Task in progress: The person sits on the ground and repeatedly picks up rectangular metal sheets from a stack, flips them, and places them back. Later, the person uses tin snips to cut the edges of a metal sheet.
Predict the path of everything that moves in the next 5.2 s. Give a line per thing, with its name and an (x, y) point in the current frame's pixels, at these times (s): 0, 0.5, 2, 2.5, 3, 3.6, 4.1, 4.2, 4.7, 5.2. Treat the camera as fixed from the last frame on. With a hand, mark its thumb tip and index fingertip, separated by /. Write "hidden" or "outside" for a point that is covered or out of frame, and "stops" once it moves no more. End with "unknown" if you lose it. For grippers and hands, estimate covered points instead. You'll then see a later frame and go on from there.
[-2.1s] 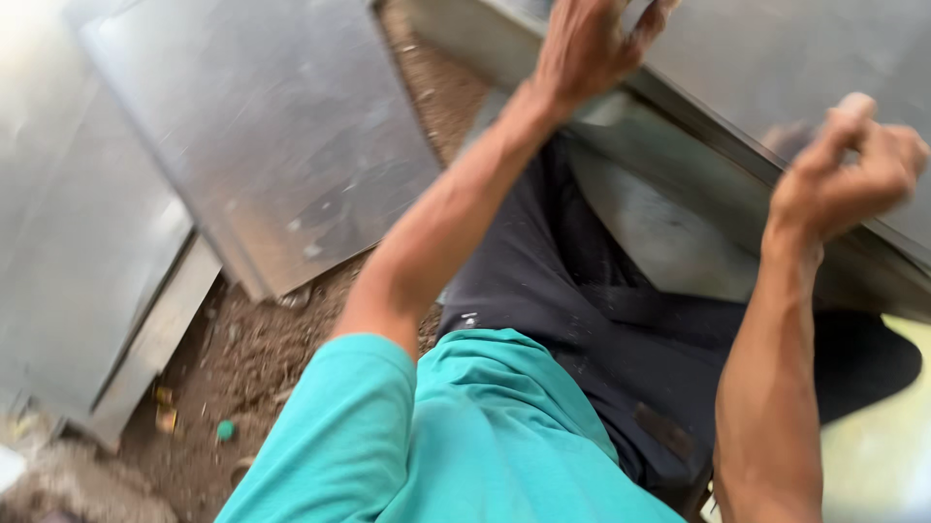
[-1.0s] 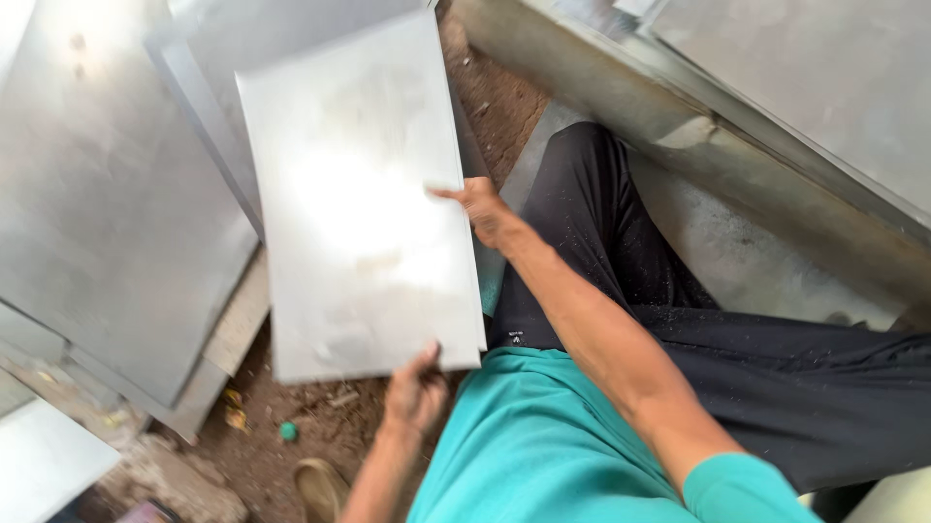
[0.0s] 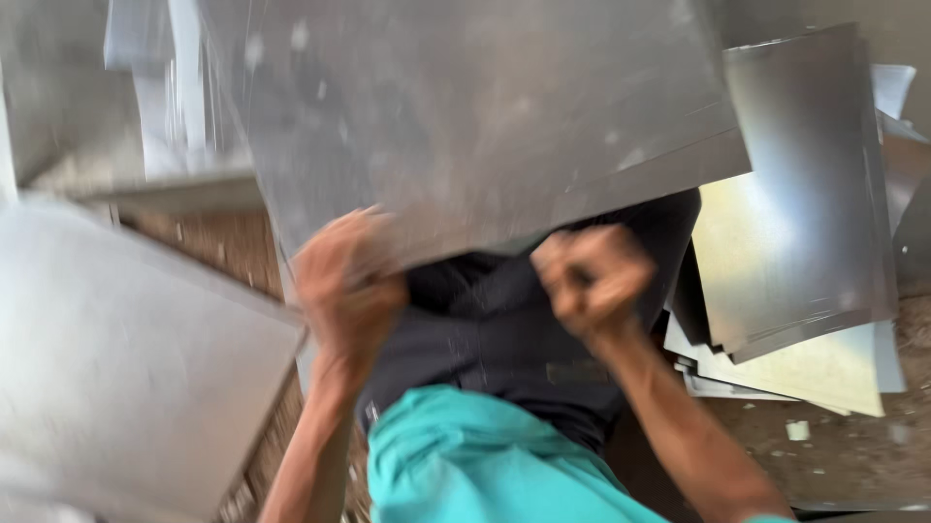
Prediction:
rectangular metal sheets: (473, 73) (377, 91) (377, 91) (377, 91) (377, 91) (377, 91) hidden hidden hidden hidden
rectangular metal sheets: (116, 363) (116, 363) (76, 415) (91, 415) (92, 419) (109, 379) (445, 90) (467, 79) (437, 46) (390, 86)
left hand: (380, 238)/(368, 222) (338, 115)/(326, 107) (260, 443)/(276, 439) (260, 437)/(273, 429) (257, 431)/(274, 415) (332, 466)/(344, 458) (272, 244)/(278, 247) (272, 217)/(272, 231) (322, 131)/(320, 171) (255, 360)/(248, 356)
right hand: (550, 239)/(553, 257) (504, 68)/(508, 85) (231, 418)/(248, 367) (295, 418)/(294, 365) (287, 398)/(290, 355) (188, 370)/(201, 364) (455, 213)/(458, 223) (456, 219)/(459, 240) (557, 122)/(562, 121) (368, 258)/(362, 252)

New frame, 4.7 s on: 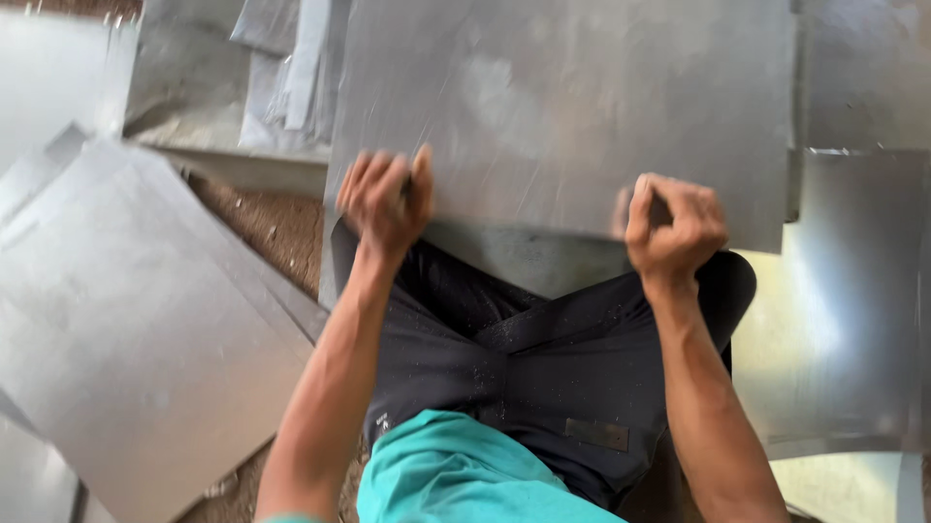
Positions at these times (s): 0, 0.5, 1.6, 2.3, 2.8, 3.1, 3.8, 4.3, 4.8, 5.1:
rectangular metal sheets: (560, 94) (509, 121) (509, 121) (509, 121) (509, 121) hidden hidden hidden hidden hidden
rectangular metal sheets: (138, 327) (138, 327) (157, 328) (178, 386) (341, 151) (559, 124) (466, 110) stops
rectangular metal sheets: hidden hidden hidden hidden (118, 313) (118, 313) (118, 313) (104, 330) (103, 319) (110, 341)
left hand: (423, 147)/(410, 183) (287, 346)/(281, 340) (309, 462)/(323, 474) (334, 469)/(339, 460) (353, 367)/(349, 366) (347, 227)/(333, 217) (361, 141)/(355, 145) (277, 398)/(286, 397) (273, 374)/(300, 374) (251, 428)/(255, 415)
right hand: (645, 186)/(647, 186) (431, 274)/(425, 266) (211, 313)/(239, 304) (199, 337)/(228, 314) (468, 252)/(466, 258) (531, 246)/(520, 279) (580, 127)/(574, 136) (266, 344)/(301, 289) (267, 307)/(295, 293) (210, 334)/(235, 317)

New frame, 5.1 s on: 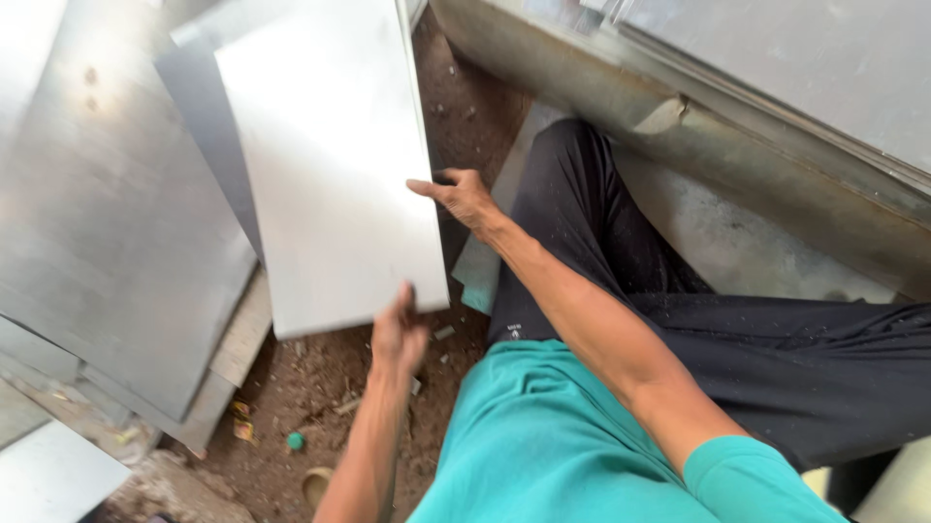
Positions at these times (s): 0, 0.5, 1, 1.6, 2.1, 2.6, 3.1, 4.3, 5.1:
rectangular metal sheets: (335, 167) (581, 68) (896, 78) (896, 78) (896, 78) (896, 78) (896, 78) hidden hidden
rectangular metal sheets: hidden (313, 138) (313, 138) (313, 138) (300, 138) (373, 220) (708, 70) outside outside
left hand: (405, 287)/(407, 277) (540, 294)/(541, 281) (635, 175)/(625, 137) (615, 119)/(614, 121) (405, 274)/(426, 271) (436, 372)/(442, 361) (476, 252)/(478, 246) (686, 63)/(666, 71) (750, 286)/(724, 297)
right hand: (410, 194)/(424, 187) (666, 246)/(668, 241) (780, 281)/(767, 310) (786, 143)/(860, 111) (428, 216)/(438, 202) (405, 209)/(430, 203) (758, 241)/(758, 228) outside (903, 485)/(911, 478)

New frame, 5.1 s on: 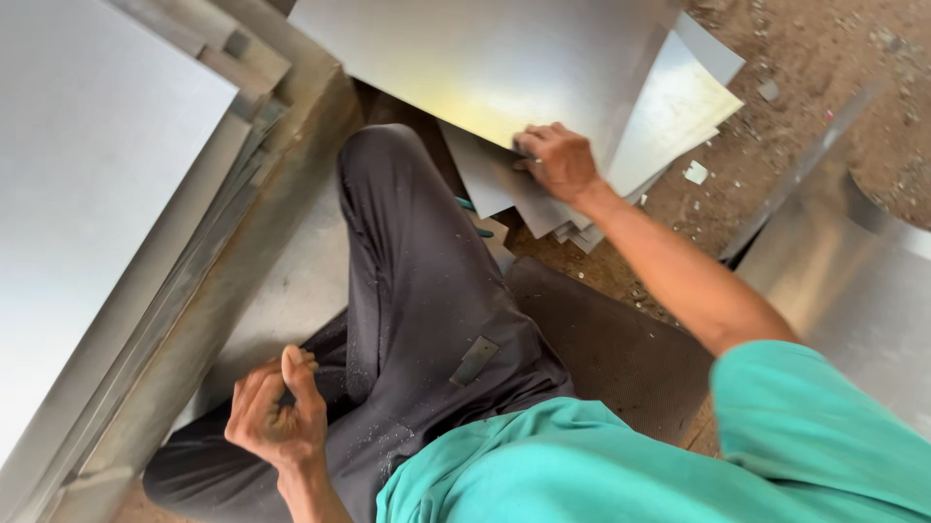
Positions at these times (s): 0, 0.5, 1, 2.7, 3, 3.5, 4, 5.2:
shiny metal sheets: (502, 51) (539, 19) (533, 90) (516, 119) (516, 119) (518, 104) (593, 104) (530, 119)
left hand: (283, 356)/(301, 370) (459, 185)/(418, 150) (515, 175)/(505, 157) unknown
right hand: (522, 143)/(514, 136) (609, 129)/(588, 102) (607, 289)/(598, 262) (523, 349)/(513, 337) (578, 252)/(614, 234) (579, 191)/(625, 162) (588, 126)/(588, 110) (538, 171)/(568, 128)

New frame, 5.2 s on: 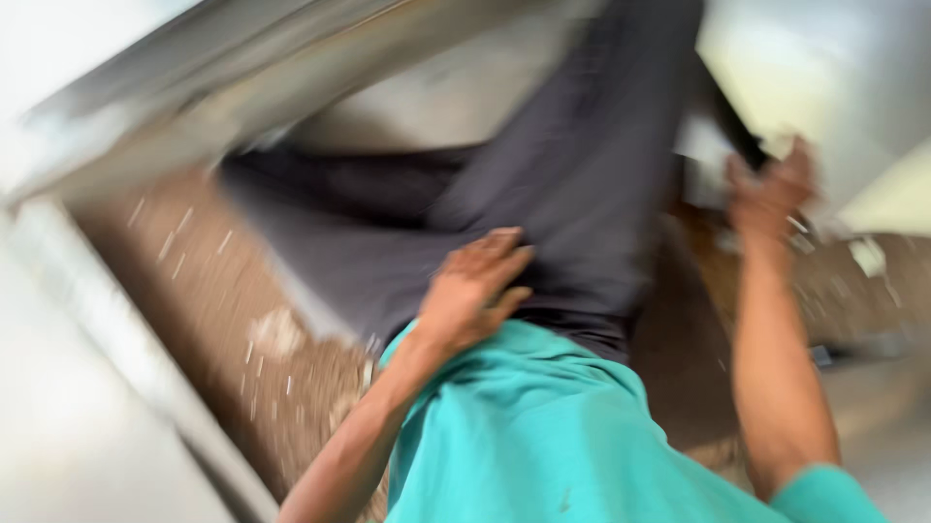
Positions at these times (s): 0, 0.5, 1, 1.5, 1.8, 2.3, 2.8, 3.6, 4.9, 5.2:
shiny metal sheets: (815, 80) (872, 68) outside outside (907, 91) (852, 120) (859, 81) (884, 103) outside outside
left hand: (522, 287)/(524, 248) (332, 287)/(316, 275) (388, 443)/(379, 402) (400, 244)/(389, 215) (640, 256)/(652, 230) (713, 249)/(713, 228) (803, 105)/(731, 95) (797, 67)/(777, 70) (404, 144)/(413, 187) (294, 78)/(261, 55)

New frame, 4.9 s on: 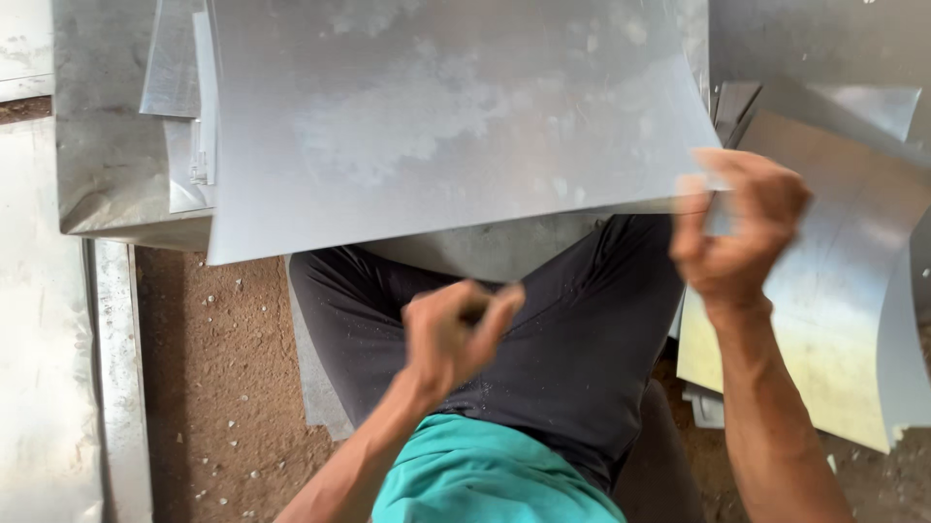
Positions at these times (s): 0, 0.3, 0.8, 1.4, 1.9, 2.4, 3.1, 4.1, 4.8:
shiny metal sheets: (451, 102) (449, 101) (474, 79) (519, 89) (519, 89) (519, 89) (519, 89) hidden hidden
curved-edge metal sheets: (815, 291) (815, 291) (815, 291) (815, 291) (849, 314) (847, 301) outside (504, 102) (566, 109)
left hand: (491, 270)/(483, 301) (416, 212)/(398, 194) (435, 201)/(438, 156) (511, 230)/(509, 222) (730, 308)/(664, 291) (738, 315)/(725, 324) outside (462, 218)/(444, 218) (534, 254)/(530, 270)
right hand: (689, 182)/(698, 154) (577, 200)/(598, 179) (641, 129)/(647, 149) (793, 343)/(812, 350) (819, 376)/(827, 385) (776, 366)/(772, 364) outside/(867, 503) (633, 179)/(654, 164) (778, 369)/(817, 392)

